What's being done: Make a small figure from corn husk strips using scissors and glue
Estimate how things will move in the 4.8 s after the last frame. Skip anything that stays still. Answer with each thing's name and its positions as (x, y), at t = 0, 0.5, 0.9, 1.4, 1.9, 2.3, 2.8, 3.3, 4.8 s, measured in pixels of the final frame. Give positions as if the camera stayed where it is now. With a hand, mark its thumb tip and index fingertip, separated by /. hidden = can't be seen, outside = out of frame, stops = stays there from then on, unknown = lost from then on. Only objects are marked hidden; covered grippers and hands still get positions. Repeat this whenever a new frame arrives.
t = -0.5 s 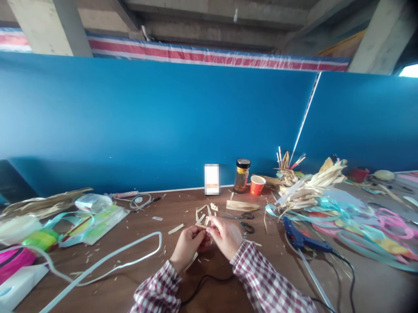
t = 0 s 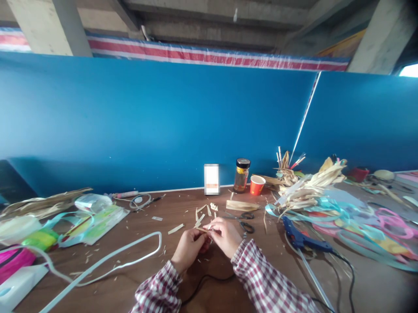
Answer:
long thin wooden stick: (210, 230) (215, 226) (232, 206) (209, 232) (210, 229) (210, 228) (213, 226) (231, 207) (220, 216)
short corn husk strip: (206, 231) (208, 228) (206, 222) (204, 231) (205, 230) (205, 230) (209, 228) (211, 221) (210, 225)
right hand: (210, 230)/(204, 230) (212, 223)/(206, 224) (231, 207)/(226, 205) (209, 232)/(207, 214) (210, 228)/(203, 228) (209, 229)/(203, 222) (211, 224)/(206, 226) (230, 207)/(226, 206) (219, 215)/(216, 212)

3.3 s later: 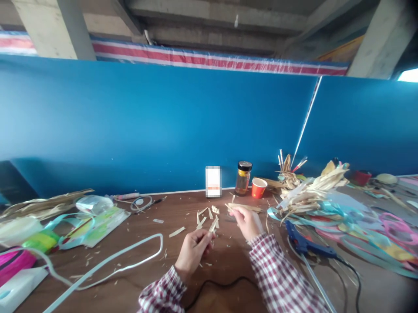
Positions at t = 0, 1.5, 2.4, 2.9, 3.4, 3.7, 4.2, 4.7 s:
long thin wooden stick: (233, 210) (223, 219) (211, 234) (210, 239) (210, 234) stops
short corn husk strip: (214, 224) (212, 228) (202, 231) (198, 233) (202, 231) stops
left hand: (212, 232)/(214, 240) (213, 235)/(214, 244) (206, 232)/(207, 238) (203, 227)/(205, 236) (209, 234)/(210, 235) (206, 232)/(207, 233) (206, 233)/(202, 231) (205, 232)/(206, 229)
right hand: (233, 210)/(228, 209) (221, 218)/(218, 215) (209, 235)/(206, 231) (207, 241)/(207, 238) (209, 236)/(210, 235) (207, 238)/(208, 237) (207, 234)/(207, 237) (211, 231)/(208, 234)

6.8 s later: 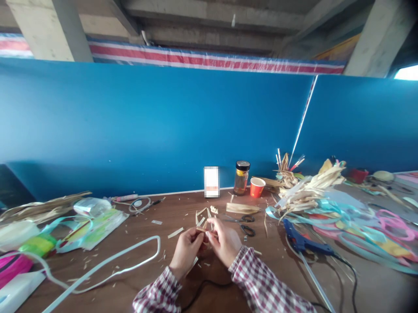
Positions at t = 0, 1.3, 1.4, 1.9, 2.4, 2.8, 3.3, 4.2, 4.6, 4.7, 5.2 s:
long thin wooden stick: (209, 232) (208, 232) (208, 232) (208, 232) (212, 226) (231, 210) (210, 230) (226, 217) (222, 222) stops
short corn husk strip: (204, 230) (204, 231) (204, 231) (205, 233) (209, 230) (211, 229) (203, 229) (198, 223) (175, 228) stops
left hand: (207, 232)/(208, 235) (208, 232)/(208, 240) (208, 233)/(207, 241) (209, 235)/(209, 244) (210, 233)/(211, 243) (210, 233)/(213, 241) (206, 231)/(209, 236) (194, 228)/(199, 230) (172, 227)/(173, 232) (171, 228)/(172, 229) (191, 235)/(193, 236)
right hand: (210, 232)/(208, 223) (209, 231)/(202, 229) (210, 232)/(202, 226) (209, 234)/(200, 229) (213, 228)/(205, 222) (229, 214)/(222, 207) (213, 230)/(211, 208) (226, 217)/(222, 219) (221, 221)/(218, 222) (221, 222)/(218, 223) (220, 223)/(218, 226)

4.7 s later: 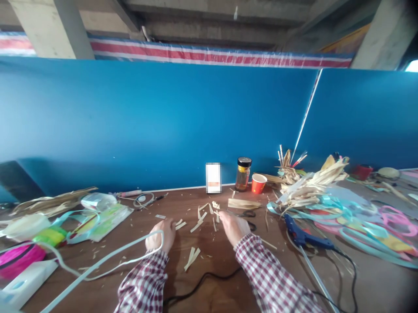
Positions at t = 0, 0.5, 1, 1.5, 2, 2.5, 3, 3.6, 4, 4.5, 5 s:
long thin wooden stick: (223, 217) (222, 218) (221, 219) (221, 219) (221, 219) (221, 220) (216, 223) (212, 224) (213, 223) (215, 219) (211, 228)
short corn husk strip: (197, 226) (198, 226) (198, 228) (199, 229) (199, 230) (199, 225) (205, 228) (203, 226) (206, 224) (202, 219) (204, 226)
left hand: (174, 222)/(175, 223) (194, 229)/(196, 231) (191, 230)/(193, 232) (192, 231)/(195, 231) (194, 232)/(195, 232) (196, 227)/(198, 225) (209, 231)/(212, 230) (207, 230)/(209, 231) (210, 229)/(210, 234) (204, 223)/(204, 229) (208, 228)/(208, 232)
right hand: (222, 216)/(220, 218) (221, 218)/(219, 221) (220, 218)/(218, 220) (220, 218)/(217, 219) (220, 218)/(217, 221) (219, 218)/(216, 218) (211, 224)/(209, 215) (212, 225)/(206, 217) (213, 223)/(207, 215) (216, 220)/(210, 212) (213, 228)/(209, 213)

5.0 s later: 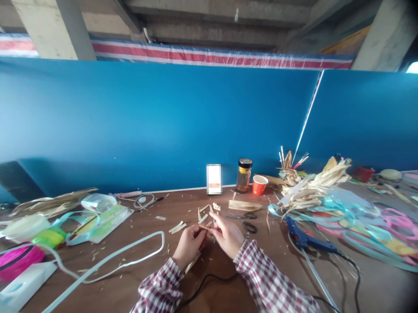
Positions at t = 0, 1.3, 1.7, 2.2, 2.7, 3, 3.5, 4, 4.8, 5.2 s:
long thin wooden stick: (212, 230) (212, 229) (213, 230) (228, 211) (216, 225) (212, 232) (212, 228) (211, 229) (230, 211) (214, 229)
left hand: (209, 230)/(209, 234) (211, 230)/(211, 238) (212, 231)/(212, 238) (211, 231)/(213, 231) (208, 230)/(209, 235) (208, 228)/(207, 231) (205, 228)/(204, 227) (211, 232)/(211, 237) (210, 227)/(210, 232) (213, 232)/(214, 239)
right hand: (214, 230)/(210, 214) (210, 229)/(207, 221) (212, 228)/(208, 230) (229, 211)/(226, 211) (213, 230)/(209, 222) (214, 233)/(208, 221) (213, 227)/(210, 219) (212, 227)/(205, 228) (229, 211)/(227, 199) (212, 227)/(208, 229)

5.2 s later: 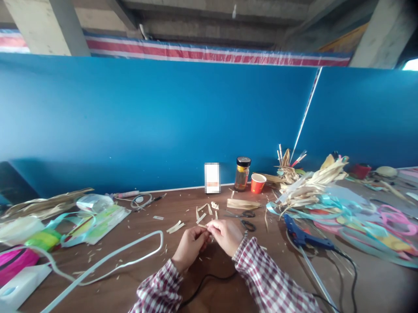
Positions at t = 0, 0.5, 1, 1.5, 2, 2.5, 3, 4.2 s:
long thin wooden stick: (212, 229) (227, 211) (221, 217) (221, 218) (218, 217) (213, 226) stops
short corn husk strip: (207, 229) (198, 222) (177, 227) stops
narrow corn husk strip: hidden (189, 259) (189, 259) (190, 257) (200, 225) (201, 222) (205, 229) (208, 228)
left hand: (211, 231)/(212, 238) (198, 225)/(202, 226) (170, 224)/(172, 221) (192, 254)/(193, 250) (197, 223)/(195, 219) (204, 227)/(203, 226) (212, 231)/(211, 236) (213, 230)/(213, 234)
right hand: (210, 226)/(206, 228) (229, 210)/(225, 212) (221, 216)/(219, 218) (221, 217)/(218, 218) (218, 217)/(214, 214) (211, 225)/(210, 218) (210, 227)/(204, 227) (210, 225)/(210, 229)

